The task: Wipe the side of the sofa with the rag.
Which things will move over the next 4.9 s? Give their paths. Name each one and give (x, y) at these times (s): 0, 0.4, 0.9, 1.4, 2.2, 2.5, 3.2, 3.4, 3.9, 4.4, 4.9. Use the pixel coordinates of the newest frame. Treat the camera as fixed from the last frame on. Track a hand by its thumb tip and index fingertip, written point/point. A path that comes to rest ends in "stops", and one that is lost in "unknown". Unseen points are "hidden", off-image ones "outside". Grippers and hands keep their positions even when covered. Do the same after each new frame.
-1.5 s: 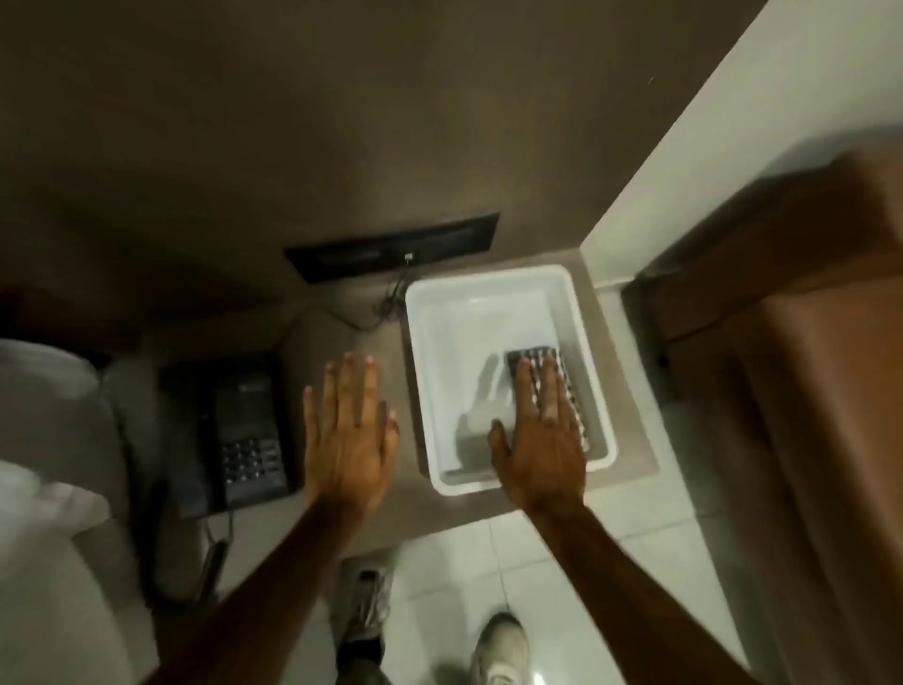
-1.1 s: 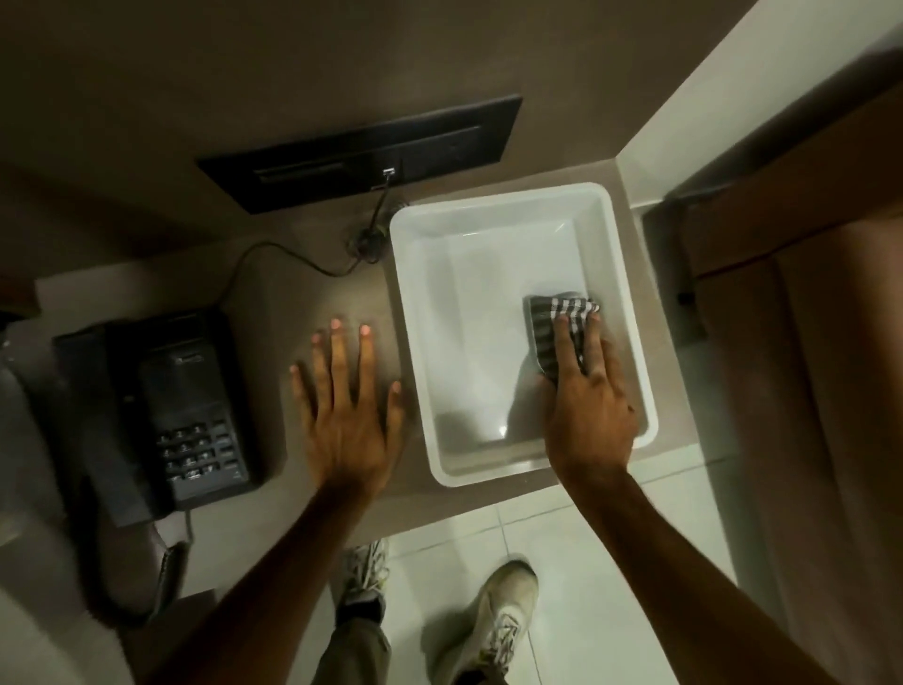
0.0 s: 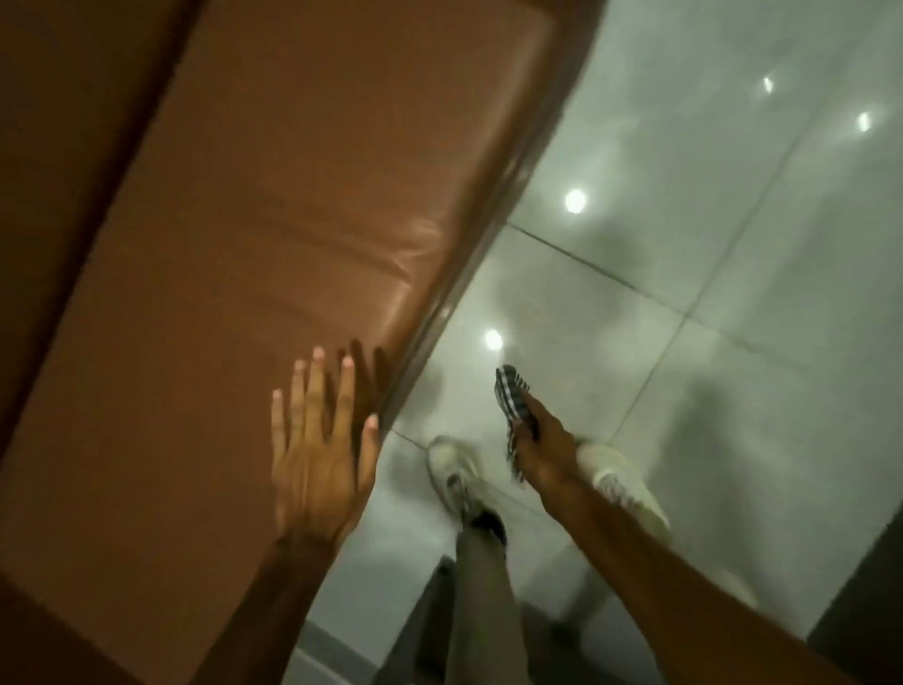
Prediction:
dark green and white checkered rag: (515, 410) (434, 427) (426, 352) (426, 353) (488, 225) (466, 282) (502, 192) (515, 188) (482, 248) (439, 319) (431, 336)
left hand: (368, 416)/(338, 356) (411, 313)/(403, 261) (413, 318)/(409, 264) (414, 318)/(411, 263) (485, 198)/(480, 138) (489, 199)/(483, 136) (485, 206)/(481, 144) (485, 205)/(483, 143) (489, 203)/(482, 141) (419, 302)/(419, 246) (418, 298)/(415, 244)
right hand: (522, 419)/(518, 393) (433, 437)/(440, 424) (414, 365)/(429, 346) (423, 364)/(437, 349) (480, 238)/(493, 224) (460, 289)/(470, 276) (491, 209)/(506, 191) (508, 198)/(515, 187) (475, 257)/(484, 247) (425, 333)/(443, 315) (416, 348)/(436, 332)

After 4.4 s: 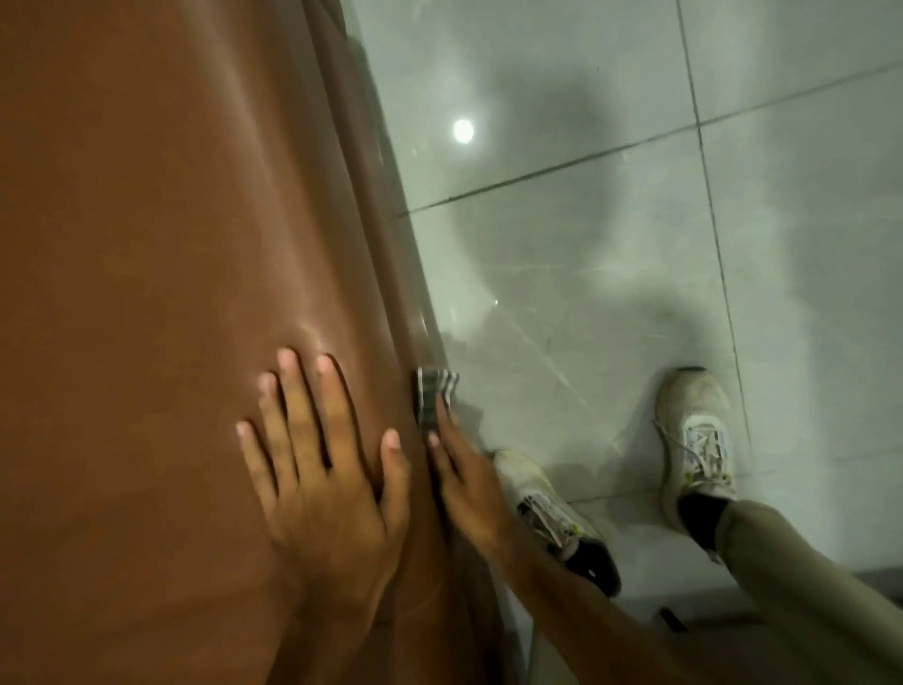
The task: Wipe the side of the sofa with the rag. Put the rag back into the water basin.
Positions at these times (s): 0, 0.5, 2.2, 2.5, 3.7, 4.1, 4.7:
dark green and white checkered rag: (433, 398) (442, 425) hidden (420, 594) outside outside outside
left hand: (381, 432)/(312, 365) (375, 428)/(303, 366) (351, 324)/(262, 245) outside outside outside outside
right hand: (431, 433)/(434, 389) (437, 459)/(444, 413) unknown

